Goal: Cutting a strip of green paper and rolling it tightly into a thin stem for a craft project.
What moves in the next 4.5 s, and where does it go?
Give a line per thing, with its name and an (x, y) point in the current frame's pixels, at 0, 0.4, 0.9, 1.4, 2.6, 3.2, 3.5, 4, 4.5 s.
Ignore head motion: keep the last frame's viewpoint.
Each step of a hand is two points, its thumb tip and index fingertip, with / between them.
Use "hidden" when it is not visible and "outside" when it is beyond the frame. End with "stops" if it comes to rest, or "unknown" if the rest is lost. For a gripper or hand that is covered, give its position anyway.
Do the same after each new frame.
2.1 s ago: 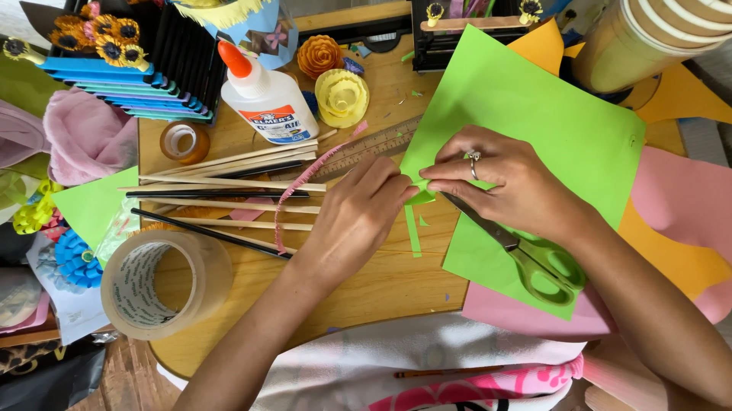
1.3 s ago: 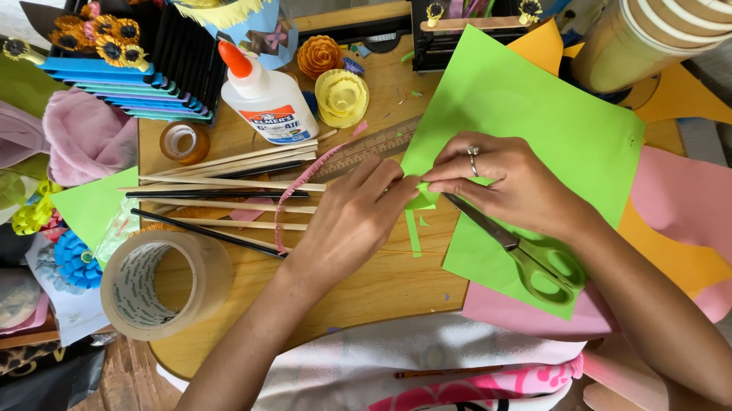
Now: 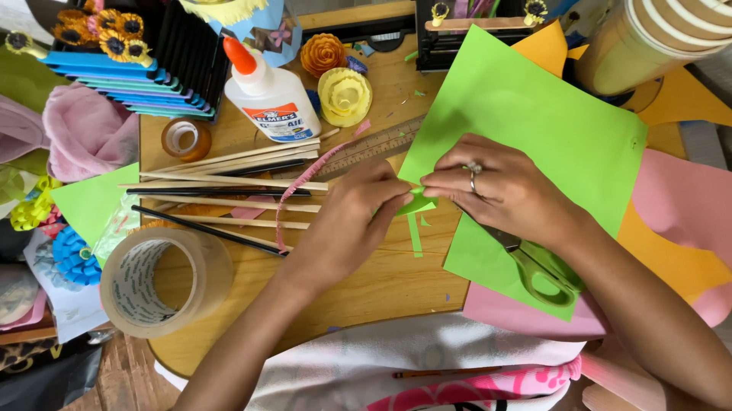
small green paper square: (416, 201) (416, 204) (416, 202) (415, 206) (418, 199) (413, 210) (415, 214) (419, 211) (409, 223)
left hand: (411, 193)/(407, 204) (413, 196)/(406, 220) (410, 196)/(408, 200) (412, 203)/(409, 221) (399, 191)/(405, 200) (414, 206)/(413, 220) (411, 215)/(405, 226) (413, 215)/(398, 227) (420, 213)/(413, 238)
right hand: (430, 194)/(422, 182) (436, 191)/(422, 185) (429, 195)/(419, 190) (433, 196)/(417, 189) (431, 189)/(424, 189) (434, 201)/(416, 191) (428, 212)/(415, 209) (430, 206)/(418, 202) (441, 205)/(416, 201)

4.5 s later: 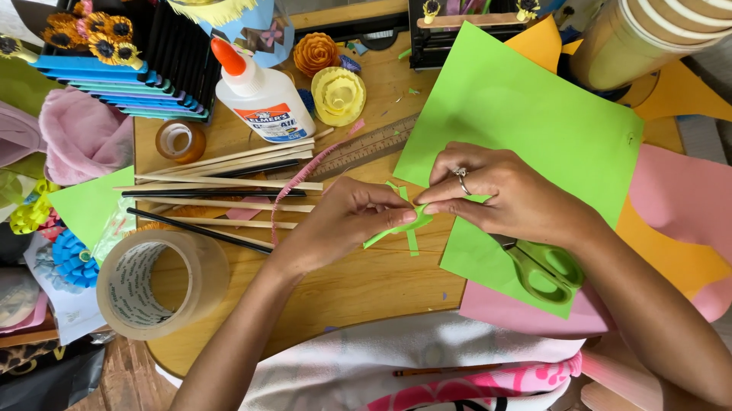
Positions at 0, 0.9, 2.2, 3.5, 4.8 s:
small green paper square: (405, 223) (412, 213) (399, 215) (427, 180) (383, 163)
left hand: (415, 213)/(409, 238) (407, 212)/(381, 235) (410, 210)/(420, 223) (424, 194)/(433, 184) (404, 172)/(399, 158)
right hand: (436, 205)/(411, 201) (428, 205)/(408, 203) (427, 206)/(412, 201) (421, 187)/(428, 191) (415, 188)/(406, 174)

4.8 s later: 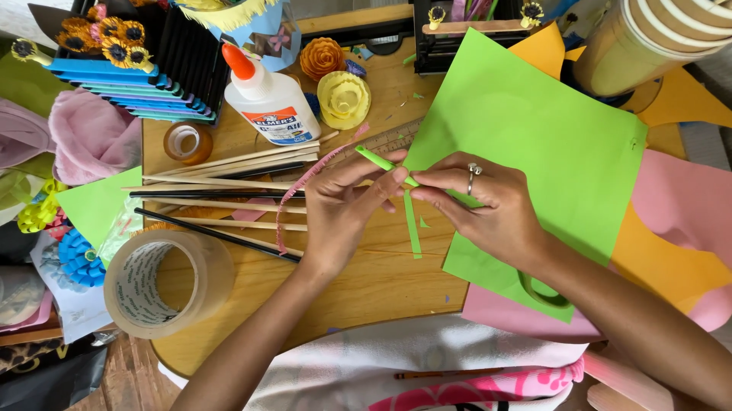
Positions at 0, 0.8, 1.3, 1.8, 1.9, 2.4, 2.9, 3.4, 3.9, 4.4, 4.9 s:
small green paper square: (387, 166) (388, 175) (391, 171) (384, 166) (384, 166) (384, 167) (376, 165) (372, 162) (360, 159) (410, 202) (433, 209)
left hand: (407, 175)/(402, 161) (407, 179)/(410, 172) (404, 178)/(415, 166) (394, 172)/(391, 160) (388, 169)/(383, 159) (391, 171)/(388, 160) (377, 157)/(374, 155) (382, 157)/(374, 162) (363, 148)/(357, 161) (408, 204)/(413, 207) (414, 218)/(429, 230)
right hand: (418, 191)/(410, 176) (418, 188)/(415, 178) (423, 204)/(412, 214) (415, 201)/(413, 180) (416, 193)/(419, 173) (429, 178)/(419, 173) (427, 187)/(412, 185) (421, 191)/(419, 190) (417, 183)/(414, 190) (429, 184)/(423, 213) (442, 210)/(427, 219)

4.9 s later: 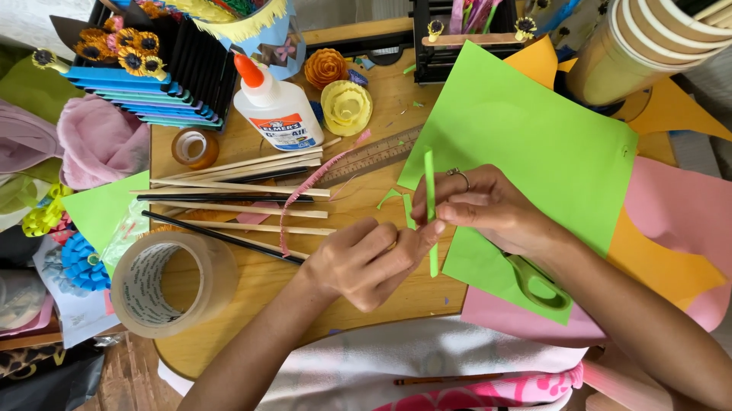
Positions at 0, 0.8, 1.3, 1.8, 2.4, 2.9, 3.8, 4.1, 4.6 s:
small green paper square: (431, 211) (437, 159) (434, 162) (431, 181) (430, 171) (425, 173) (424, 157) (424, 156) (438, 144)
left hand: (414, 219)/(428, 230) (429, 205)/(426, 184) (427, 198)/(425, 187) (419, 197)/(420, 193) (431, 210)/(427, 206) (416, 190)/(417, 186) (406, 182)/(400, 179) (406, 182)/(401, 175) (399, 177)/(397, 150)
right hand: (440, 212)/(426, 221) (427, 174)/(434, 182) (430, 175)/(427, 178) (414, 201)/(419, 179) (442, 179)/(436, 162) (436, 182)/(431, 160) (462, 135)/(461, 133) (473, 125)/(463, 136) (486, 117)/(485, 131)

